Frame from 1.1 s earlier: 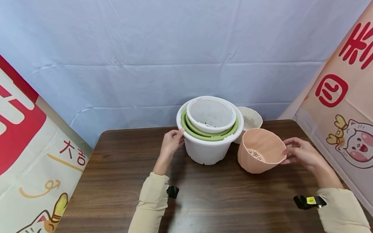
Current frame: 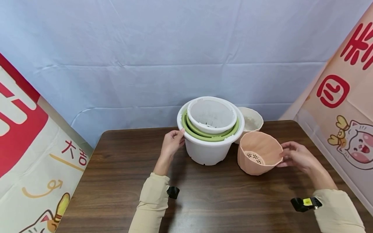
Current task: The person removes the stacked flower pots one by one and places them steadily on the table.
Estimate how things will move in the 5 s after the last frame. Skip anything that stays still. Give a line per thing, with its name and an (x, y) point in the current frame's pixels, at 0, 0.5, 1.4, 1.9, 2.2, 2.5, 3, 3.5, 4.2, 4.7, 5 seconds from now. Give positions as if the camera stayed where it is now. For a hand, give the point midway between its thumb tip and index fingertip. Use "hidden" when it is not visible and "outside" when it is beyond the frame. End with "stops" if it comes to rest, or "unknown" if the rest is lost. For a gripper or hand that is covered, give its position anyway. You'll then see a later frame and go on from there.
right hand: (283, 150) (283, 151) (285, 142) (280, 137) (276, 134) (274, 133) (266, 129) (257, 125) (248, 120) (245, 118) (243, 117)

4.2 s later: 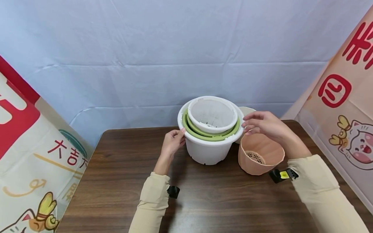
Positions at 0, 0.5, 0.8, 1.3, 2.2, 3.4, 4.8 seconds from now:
right hand: (249, 120) (246, 117) (244, 117) (241, 116) (238, 117) stops

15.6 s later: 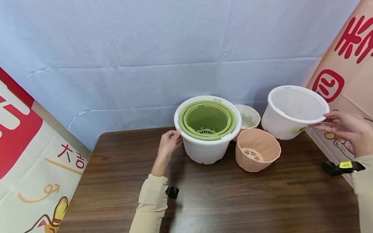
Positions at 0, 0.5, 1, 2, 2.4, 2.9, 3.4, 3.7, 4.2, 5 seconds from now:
medium white flower pot with a label: (294, 113) (290, 119) (286, 122) (283, 125) (281, 123) (279, 121) stops
right hand: (325, 111) (317, 118) (311, 124) (307, 125) (303, 125) (303, 122) (300, 125) (299, 127) (297, 124) (281, 118)

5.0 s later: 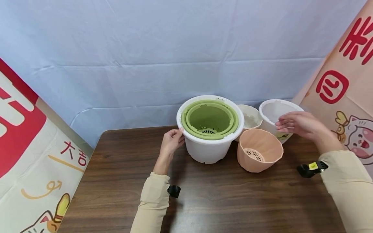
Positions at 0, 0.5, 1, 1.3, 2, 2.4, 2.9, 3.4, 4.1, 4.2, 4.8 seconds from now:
left hand: (188, 131) (188, 131) (188, 131) (188, 131) (188, 131) (188, 131) (188, 130) (185, 126) (186, 124) stops
right hand: (284, 119) (265, 118) (251, 121) (247, 121) stops

